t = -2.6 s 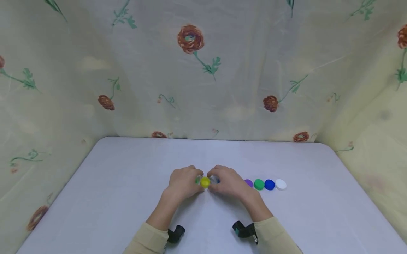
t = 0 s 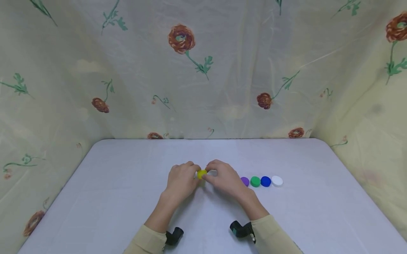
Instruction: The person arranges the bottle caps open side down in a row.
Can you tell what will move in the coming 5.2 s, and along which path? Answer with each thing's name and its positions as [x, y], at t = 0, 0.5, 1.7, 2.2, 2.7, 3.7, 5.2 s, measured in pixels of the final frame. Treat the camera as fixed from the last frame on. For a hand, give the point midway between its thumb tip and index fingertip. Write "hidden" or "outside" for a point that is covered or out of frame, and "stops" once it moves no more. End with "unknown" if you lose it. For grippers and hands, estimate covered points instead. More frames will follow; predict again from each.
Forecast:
yellow bottle cap: [202, 174] [201, 173] [201, 176] [202, 176] [202, 176] [201, 179] [206, 182]
left hand: [205, 172] [204, 172] [205, 174] [205, 172] [206, 172] [206, 176] [209, 180]
right hand: [208, 171] [208, 171] [209, 174] [210, 174] [211, 175] [209, 175] [213, 179]

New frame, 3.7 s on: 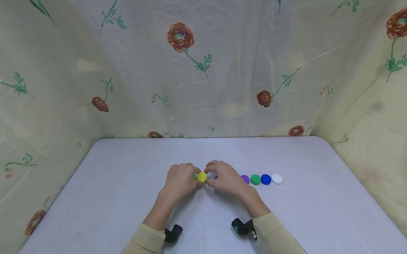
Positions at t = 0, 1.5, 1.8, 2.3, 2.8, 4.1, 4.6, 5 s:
left hand: [206, 175] [209, 178] [209, 178] [208, 179] [203, 178] [196, 178] [197, 176] [198, 173]
right hand: [210, 174] [213, 178] [213, 177] [212, 177] [208, 178] [199, 178] [201, 176] [201, 174]

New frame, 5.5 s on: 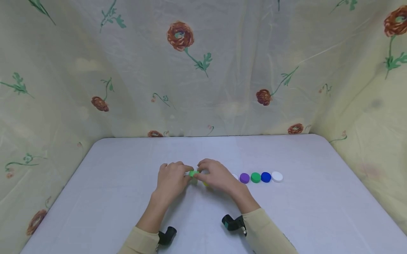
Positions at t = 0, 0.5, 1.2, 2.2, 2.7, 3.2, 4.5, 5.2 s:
left hand: [198, 170] [195, 172] [198, 173] [199, 175] [199, 175] [200, 177] [194, 177] [185, 176]
right hand: [201, 171] [202, 172] [202, 173] [201, 173] [201, 175] [203, 176] [199, 177] [191, 176]

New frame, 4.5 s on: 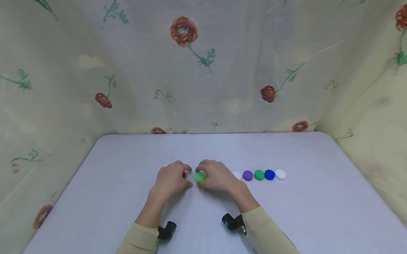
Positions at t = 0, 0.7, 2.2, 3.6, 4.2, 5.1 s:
left hand: [197, 174] [188, 173] [187, 172] [187, 167] [189, 167] [190, 166]
right hand: [202, 174] [194, 173] [190, 172] [192, 167] stops

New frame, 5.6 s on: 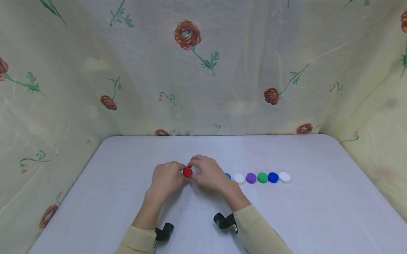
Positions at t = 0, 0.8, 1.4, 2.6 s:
red bottle cap: [188, 172] [189, 175] [190, 178] [192, 180]
right hand: [195, 168] [197, 173] [198, 176] [203, 164]

